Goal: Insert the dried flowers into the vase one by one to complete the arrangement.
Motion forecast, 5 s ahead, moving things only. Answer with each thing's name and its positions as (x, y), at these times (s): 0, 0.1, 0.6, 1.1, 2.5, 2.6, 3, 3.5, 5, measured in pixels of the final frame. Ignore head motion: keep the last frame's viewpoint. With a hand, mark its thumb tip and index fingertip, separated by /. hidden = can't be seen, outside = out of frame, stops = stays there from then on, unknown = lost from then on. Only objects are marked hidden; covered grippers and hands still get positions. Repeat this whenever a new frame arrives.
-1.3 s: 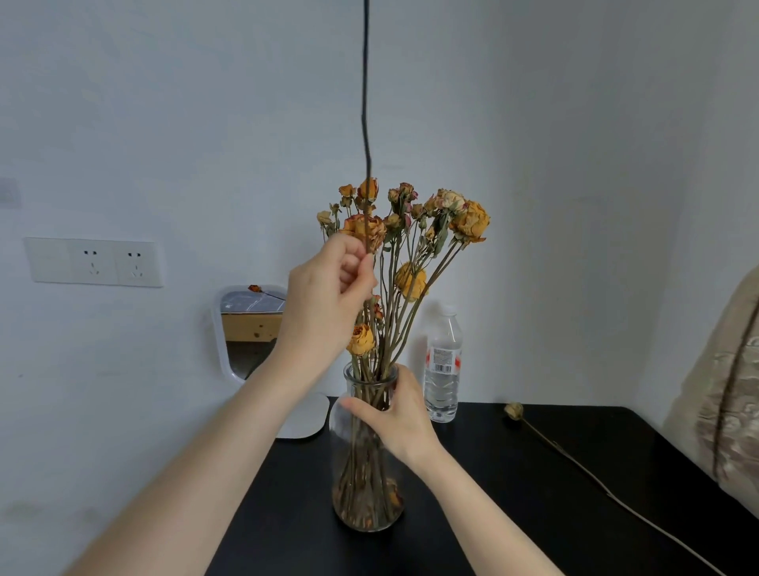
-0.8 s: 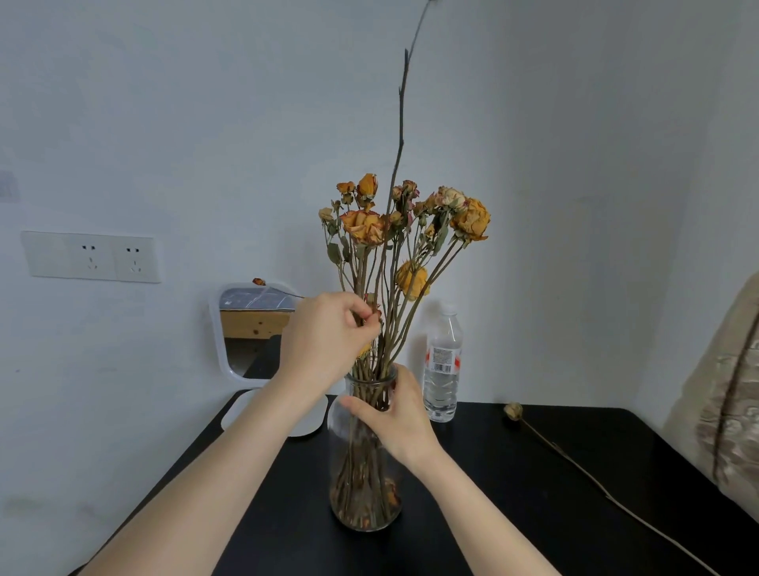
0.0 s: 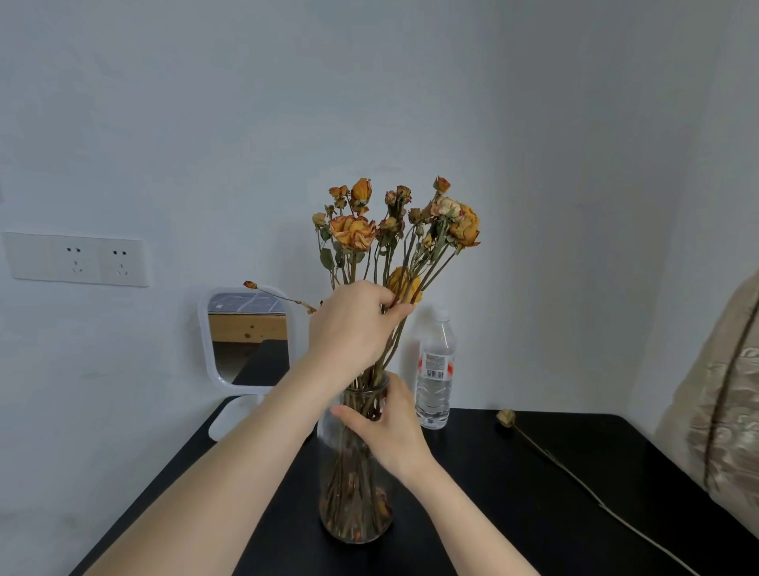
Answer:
long-stemmed pale dried rose: (596, 499) (596, 499) (596, 499) (596, 499) (564, 328) (567, 300) (594, 237) (553, 242) (412, 214)
left hand: (415, 296)/(391, 330) (411, 297)/(377, 332) (340, 396)/(340, 405) (395, 408)/(348, 365) (394, 401)/(364, 377) (395, 404)/(365, 376) (387, 405)/(370, 374) stops
right hand: (330, 405)/(359, 373) (330, 405)/(358, 373) (339, 412)/(360, 373) (454, 425)/(455, 408) (568, 298)/(561, 317) (582, 268)/(573, 289) (611, 203)/(601, 229) (564, 213)/(553, 235) (418, 208)/(412, 230)

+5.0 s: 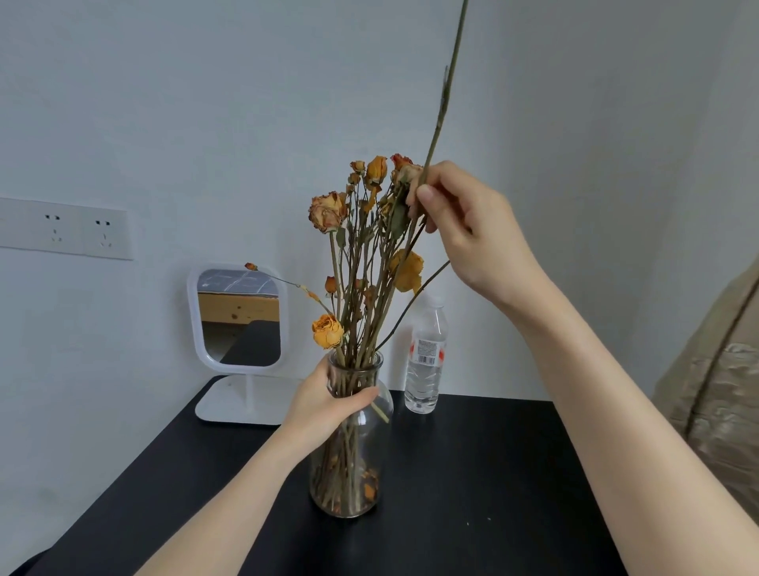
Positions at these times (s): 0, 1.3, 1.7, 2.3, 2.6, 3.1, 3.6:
long-stemmed pale dried rose: (421, 190) (380, 308) (380, 310) (384, 316) hidden hidden hidden
clear glass vase of dried flowers: (350, 442) (349, 441) (349, 441) (349, 441) (350, 437) (356, 418) (364, 383)
left hand: (380, 386)/(363, 357) (380, 388)/(365, 354) (380, 388)/(363, 353) (382, 389)/(355, 351) (355, 471)/(313, 396) (359, 439)/(328, 384) (368, 396)/(341, 357)
right hand: (425, 186)/(417, 209) (373, 302)/(376, 306) (376, 307)/(381, 309) (385, 348)/(401, 334) (361, 443)/(387, 394) (351, 436)/(377, 389) (353, 397)/(376, 359)

